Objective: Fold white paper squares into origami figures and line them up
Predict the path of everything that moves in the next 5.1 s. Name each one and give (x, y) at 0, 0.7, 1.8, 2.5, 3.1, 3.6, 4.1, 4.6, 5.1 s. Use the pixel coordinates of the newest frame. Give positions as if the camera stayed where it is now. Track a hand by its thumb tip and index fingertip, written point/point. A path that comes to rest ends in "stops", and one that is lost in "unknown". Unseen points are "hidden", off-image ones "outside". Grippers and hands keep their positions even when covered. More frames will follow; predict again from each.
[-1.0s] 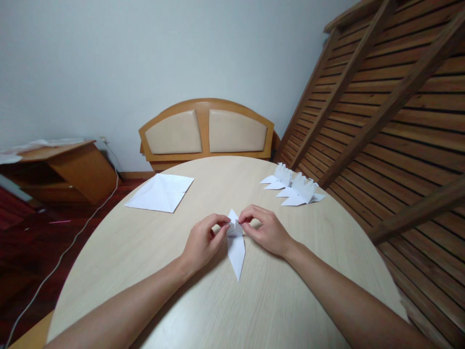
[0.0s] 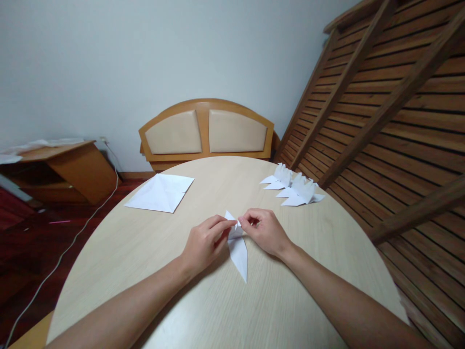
white origami figure: (237, 241) (236, 241) (312, 221) (313, 208) stops
creased white paper square: (161, 192) (161, 192) (161, 192) (161, 192) (158, 192) (220, 211) (235, 242) (231, 237) (235, 229)
left hand: (224, 232)/(237, 225) (225, 229)/(232, 226) (217, 226)/(215, 216) (215, 225)/(214, 213) (184, 208)/(180, 202) (236, 266)/(241, 243) (227, 239)/(228, 217) (223, 233)/(223, 214) (220, 242)/(228, 222)
right hand: (239, 219)/(241, 228) (237, 224)/(237, 225) (321, 206)/(322, 198) (322, 195)/(327, 189) (246, 206)/(247, 202) (242, 208)/(237, 204) (227, 238)/(221, 219) (227, 238)/(222, 218) (236, 222)/(234, 209)

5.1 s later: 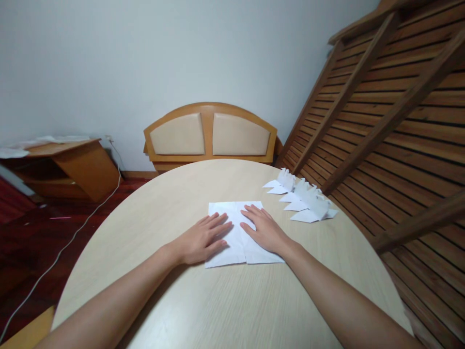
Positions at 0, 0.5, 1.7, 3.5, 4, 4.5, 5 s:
creased white paper square: (238, 232) (232, 220) (235, 214) (236, 221) (237, 213) (237, 204) (240, 221)
left hand: (225, 243)/(233, 224) (221, 254)/(226, 226) (210, 224)/(210, 225) (228, 242)/(232, 228) (224, 227)/(224, 220) (228, 218)/(221, 202) (227, 217)/(223, 218)
right hand: (241, 224)/(239, 212) (247, 256)/(238, 223) (259, 236)/(248, 224) (239, 238)/(234, 218) (247, 219)/(237, 217) (252, 208)/(247, 209) (249, 211)/(245, 209)

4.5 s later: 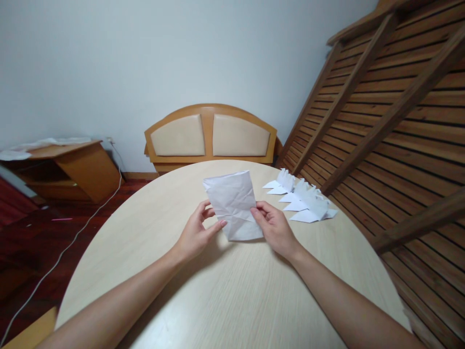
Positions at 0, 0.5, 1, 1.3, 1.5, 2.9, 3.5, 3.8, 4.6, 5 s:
creased white paper square: (235, 206) (238, 222) (239, 236) (238, 243) (236, 245) (234, 231) (236, 234) (238, 235) (236, 213) (235, 224)
left hand: (227, 219)/(220, 203) (226, 218)/(223, 219) (220, 221)/(226, 221) (231, 229)/(229, 226) (229, 228)/(228, 226) (231, 245)/(231, 224) (223, 228)/(233, 216) (231, 236)/(237, 214) (218, 224)/(232, 218) (220, 231)/(232, 227)
right hand: (250, 209)/(245, 210) (247, 211)/(244, 210) (248, 215)/(240, 216) (236, 227)/(235, 218) (236, 226)/(233, 225) (246, 221)/(241, 221) (243, 220)/(242, 213) (241, 220)/(241, 214) (246, 228)/(240, 231) (245, 237)/(238, 237)

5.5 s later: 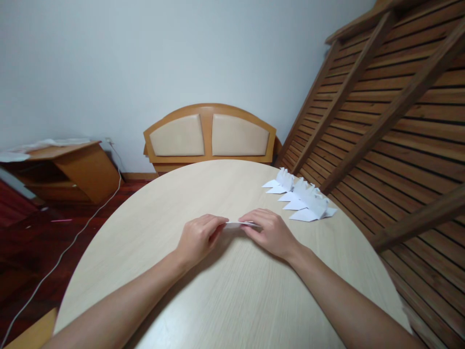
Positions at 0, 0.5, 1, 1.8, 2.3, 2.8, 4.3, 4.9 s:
creased white paper square: (233, 225) (232, 231) (229, 238) (228, 239) (226, 242) (232, 253) (237, 220) (240, 226)
left hand: (222, 226)/(229, 223) (224, 215)/(223, 219) (223, 217)/(219, 222) (221, 214)/(219, 218) (225, 215)/(220, 219) (233, 224)/(231, 228) (222, 212)/(216, 215) (240, 231)/(234, 216)
right hand: (242, 227)/(239, 224) (243, 219)/(246, 215) (243, 222)/(245, 225) (254, 229)/(236, 224) (253, 233)/(231, 229) (236, 233)/(233, 229) (237, 221)/(237, 217) (237, 223)/(233, 211)

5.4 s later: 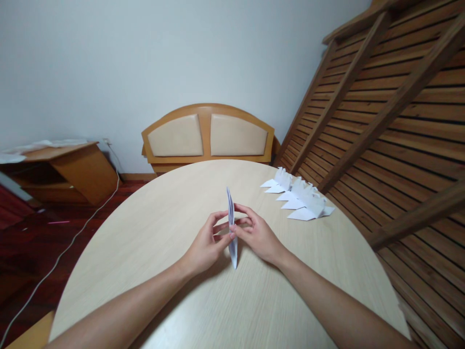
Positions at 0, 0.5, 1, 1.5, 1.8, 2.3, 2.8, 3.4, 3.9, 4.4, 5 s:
creased white paper square: (232, 227) (231, 228) (232, 227) (230, 225) (235, 231) (236, 227) (225, 230) (228, 233) (224, 233) (226, 232) (232, 240)
left hand: (237, 231)/(232, 216) (235, 229)/(229, 217) (233, 229)/(229, 216) (232, 228)/(229, 216) (235, 230)/(231, 218) (233, 227)/(227, 214) (222, 219)/(221, 210) (220, 226)/(227, 211) (218, 223)/(222, 217) (221, 221)/(224, 217) (220, 226)/(229, 231)
right hand: (230, 227)/(230, 205) (230, 224)/(230, 207) (233, 221)/(232, 208) (229, 229)/(231, 208) (232, 220)/(236, 207) (237, 219)/(234, 221) (235, 224)/(233, 227) (235, 220)/(239, 214) (239, 219)/(232, 211) (239, 223)/(235, 221) (239, 219)/(238, 214)

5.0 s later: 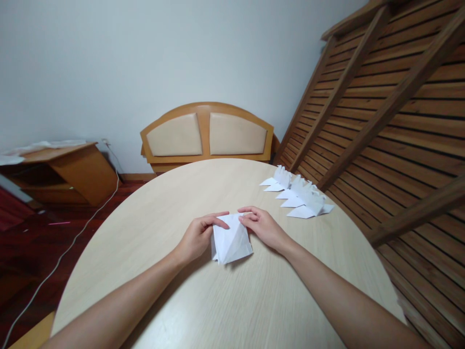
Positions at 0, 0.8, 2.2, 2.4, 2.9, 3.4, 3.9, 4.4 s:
creased white paper square: (232, 238) (225, 234) (230, 229) (230, 228) (231, 229) (230, 216) (230, 216) (228, 228)
left hand: (219, 225)/(228, 230) (218, 226)/(225, 220) (226, 237)/(229, 236) (225, 236)/(228, 237) (223, 232)/(227, 224) (224, 233)/(228, 221) (226, 236)/(229, 221) (224, 238)/(227, 221)
right hand: (239, 218)/(237, 213) (227, 241)/(222, 221) (236, 228)/(230, 228) (234, 240)/(229, 235) (239, 228)/(233, 225) (226, 251)/(224, 223) (231, 244)/(231, 222) (244, 240)/(230, 233)

